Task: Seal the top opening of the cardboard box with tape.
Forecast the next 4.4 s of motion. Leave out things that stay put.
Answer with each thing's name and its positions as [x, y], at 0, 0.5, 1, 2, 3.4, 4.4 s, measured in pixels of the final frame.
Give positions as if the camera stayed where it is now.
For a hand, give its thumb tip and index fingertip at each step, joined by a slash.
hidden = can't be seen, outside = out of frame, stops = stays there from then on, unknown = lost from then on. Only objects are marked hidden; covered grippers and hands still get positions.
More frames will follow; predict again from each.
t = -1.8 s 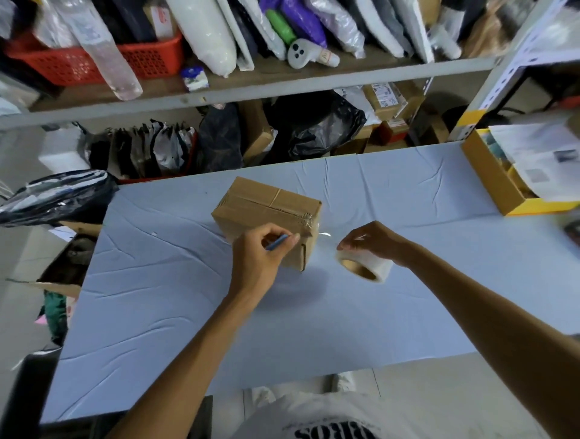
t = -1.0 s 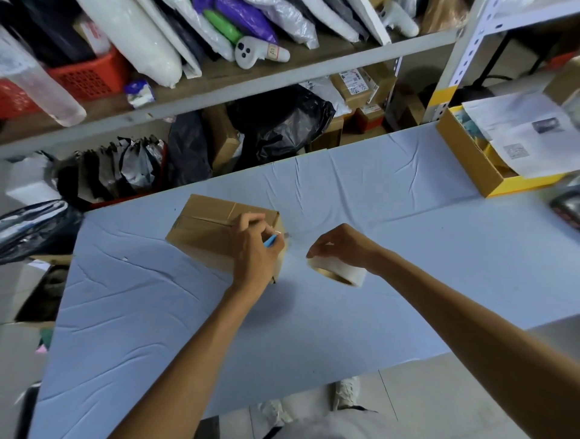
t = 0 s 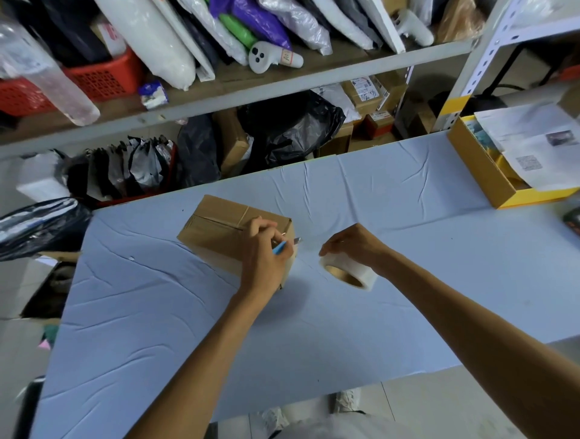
roll of clear tape: [348, 270] [342, 268] [332, 266] [345, 274] [351, 278] [343, 254]
small blue-handled knife: [284, 245] [288, 254] [283, 254] [290, 246] [289, 249] [284, 259]
left hand: [289, 240]/[282, 248] [292, 256]/[286, 258] [283, 257]/[282, 258] [291, 243]/[284, 248] [293, 246]/[286, 249] [292, 256]/[283, 260]
right hand: [326, 246]/[320, 251] [323, 245]/[314, 250] [319, 243]/[307, 247] [339, 252]/[325, 255] [342, 257]/[337, 259] [341, 281]/[327, 247]

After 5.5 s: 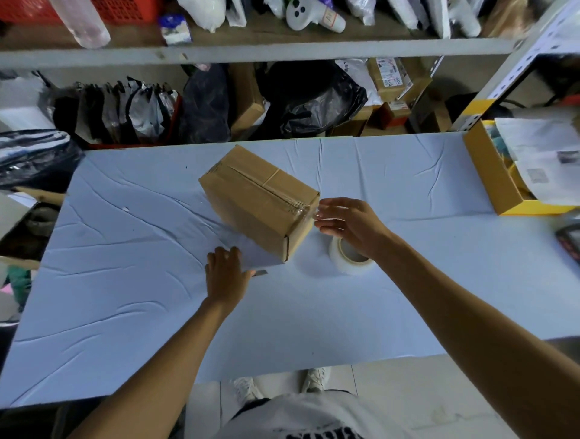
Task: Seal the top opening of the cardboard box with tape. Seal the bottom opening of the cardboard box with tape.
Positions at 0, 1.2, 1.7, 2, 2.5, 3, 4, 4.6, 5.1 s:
brown cardboard box: [259, 203] [260, 202] [260, 202] [260, 203] [260, 202] [251, 214] stops
roll of clear tape: [352, 253] [352, 253] [352, 253] [352, 253] [352, 253] [352, 253] [356, 239] [374, 178] [364, 162]
left hand: [251, 272]/[235, 262] [315, 217]/[305, 187] [311, 217]/[303, 183] [310, 222]/[305, 187] [293, 252]/[304, 184] [292, 238]/[295, 177] [302, 197]/[309, 181] [335, 186]/[349, 148] [335, 161]/[332, 160]
right hand: [319, 211]/[317, 206] [314, 219]/[328, 221] [306, 217]/[307, 198] [306, 219]/[309, 203] [298, 225]/[317, 208] [302, 248]/[313, 181] [353, 276]/[350, 244] [362, 206]/[366, 203] [358, 189]/[360, 177]

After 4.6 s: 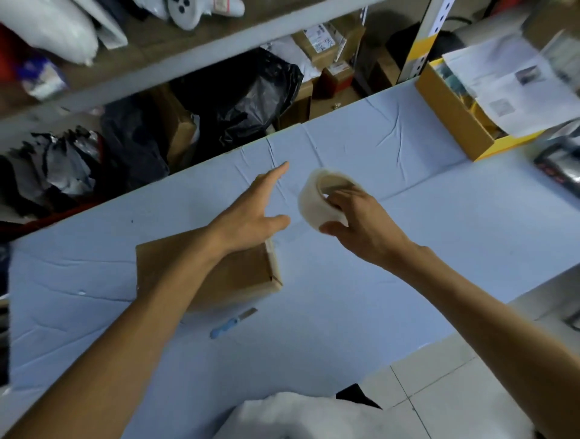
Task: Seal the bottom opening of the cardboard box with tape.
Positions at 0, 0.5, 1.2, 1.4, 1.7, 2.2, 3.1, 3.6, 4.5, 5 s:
roll of clear tape: [328, 199] [309, 192] [326, 238] [328, 242] [325, 259] [286, 287] [291, 312] [292, 325] [280, 381] [276, 360]
left hand: [291, 214]/[292, 163] [280, 185]/[277, 186] [284, 196]/[278, 174] [287, 190]/[281, 196] [289, 181]/[282, 186] [275, 207]/[271, 203] [268, 201]/[266, 199] [259, 185]/[256, 184] [259, 198]/[254, 196] [260, 200]/[255, 189]
right hand: [328, 223]/[332, 216] [317, 212]/[314, 196] [309, 223]/[337, 230] [312, 225]/[332, 232] [306, 226]/[315, 238] [275, 262]/[297, 279] [276, 273]/[299, 305] [285, 275]/[286, 311] [282, 306]/[299, 339] [280, 290]/[297, 328]

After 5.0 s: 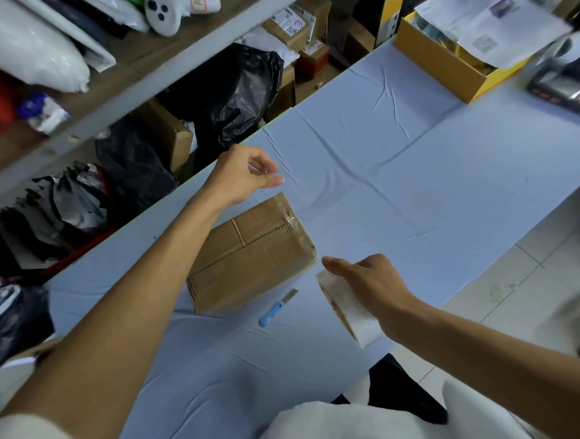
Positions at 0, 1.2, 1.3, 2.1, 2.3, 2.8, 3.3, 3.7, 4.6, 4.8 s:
brown cardboard box: [250, 253] [250, 253] [250, 253] [250, 253] [250, 253] [248, 257] [248, 239] [247, 240] [249, 246] [250, 248]
roll of clear tape: [351, 307] [347, 292] [347, 291] [347, 289] [342, 289] [346, 287] [344, 250] [347, 257] [360, 273] [367, 280]
left hand: [284, 179]/[276, 171] [291, 194]/[286, 188] [293, 195]/[293, 189] [295, 192]/[299, 184] [291, 192]/[294, 183] [304, 266]/[316, 231] [304, 227]/[312, 200] [312, 209]/[309, 208] [317, 233]/[317, 213] [315, 237]/[321, 216]
right hand: [327, 254]/[355, 284] [321, 248]/[337, 273] [321, 247]/[336, 272] [321, 249]/[349, 270] [317, 248]/[336, 273] [318, 248]/[334, 271] [327, 229]/[340, 240] [326, 232]/[340, 238] [338, 255]/[331, 247] [337, 261]/[335, 255]

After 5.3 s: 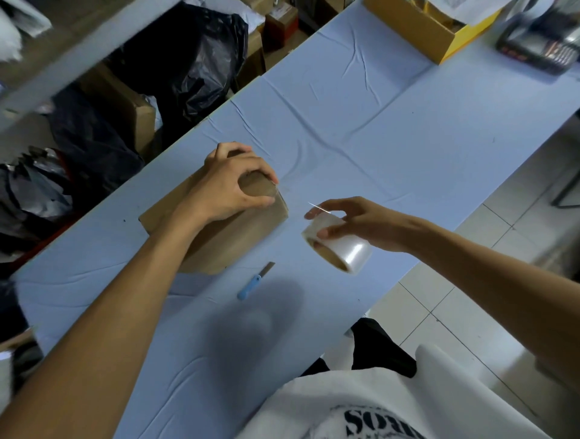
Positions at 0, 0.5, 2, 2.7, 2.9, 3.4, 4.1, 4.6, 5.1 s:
brown cardboard box: [215, 218] [216, 212] [216, 208] [216, 208] [216, 208] [221, 207] [223, 195] [220, 196] [216, 205]
roll of clear tape: [337, 243] [348, 246] [350, 258] [355, 260] [354, 262] [352, 259] [350, 262] [355, 263] [368, 247]
small blue-handled knife: [256, 281] [256, 281] [262, 272] [271, 234] [272, 195] [276, 201] [290, 200] [279, 199] [272, 194]
left hand: [275, 194]/[277, 177] [274, 189]/[278, 171] [271, 267]/[271, 260] [273, 229]/[269, 237] [276, 188]/[269, 198] [282, 197]/[272, 206] [284, 203]/[281, 205] [282, 197]/[273, 203] [274, 194]/[262, 199]
right hand: [320, 235]/[308, 220] [327, 241]/[317, 227] [327, 236]/[327, 237] [327, 223]/[329, 237] [326, 227]/[329, 241] [323, 224]/[326, 235] [318, 227]/[321, 236] [320, 229]/[323, 238] [335, 213]/[338, 221]

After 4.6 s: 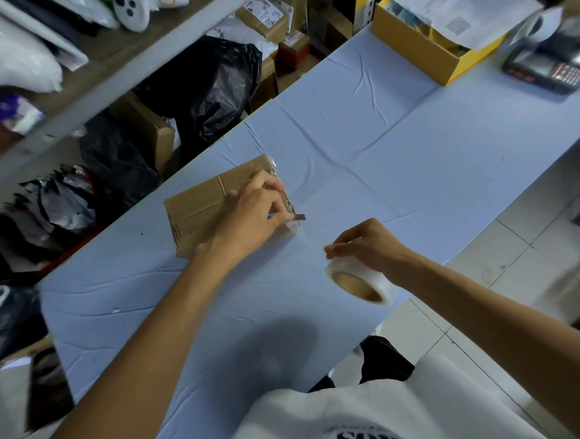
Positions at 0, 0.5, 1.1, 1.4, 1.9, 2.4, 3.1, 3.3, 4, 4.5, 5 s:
brown cardboard box: [230, 214] [226, 222] [226, 222] [226, 221] [225, 220] [225, 221] [225, 221] [224, 220] [224, 217] stops
roll of clear tape: [359, 281] [371, 265] [361, 267] [352, 266] [352, 260] [359, 269] [356, 269] [354, 269] [368, 284] [360, 270] [353, 277]
small blue-handled knife: [285, 217] [280, 213] [282, 215] [285, 216] [288, 213] [275, 212] [267, 213] [275, 216] stops
left hand: [289, 215]/[280, 221] [281, 213]/[269, 217] [282, 213]/[276, 217] [277, 216]/[274, 222] [283, 218]/[280, 222] [280, 208]/[271, 215] [282, 208]/[270, 213] [284, 214]/[274, 216] [275, 216]/[268, 219] [284, 222]/[274, 223] [281, 222]/[271, 224]
right hand: [324, 247]/[327, 255] [339, 232]/[342, 239] [328, 236]/[332, 245] [316, 235]/[322, 241] [315, 234]/[320, 238] [322, 239]/[327, 243] [319, 239]/[324, 244] [318, 240]/[323, 244] [333, 260]/[338, 263] [334, 248]/[334, 256] [326, 267]/[323, 258]

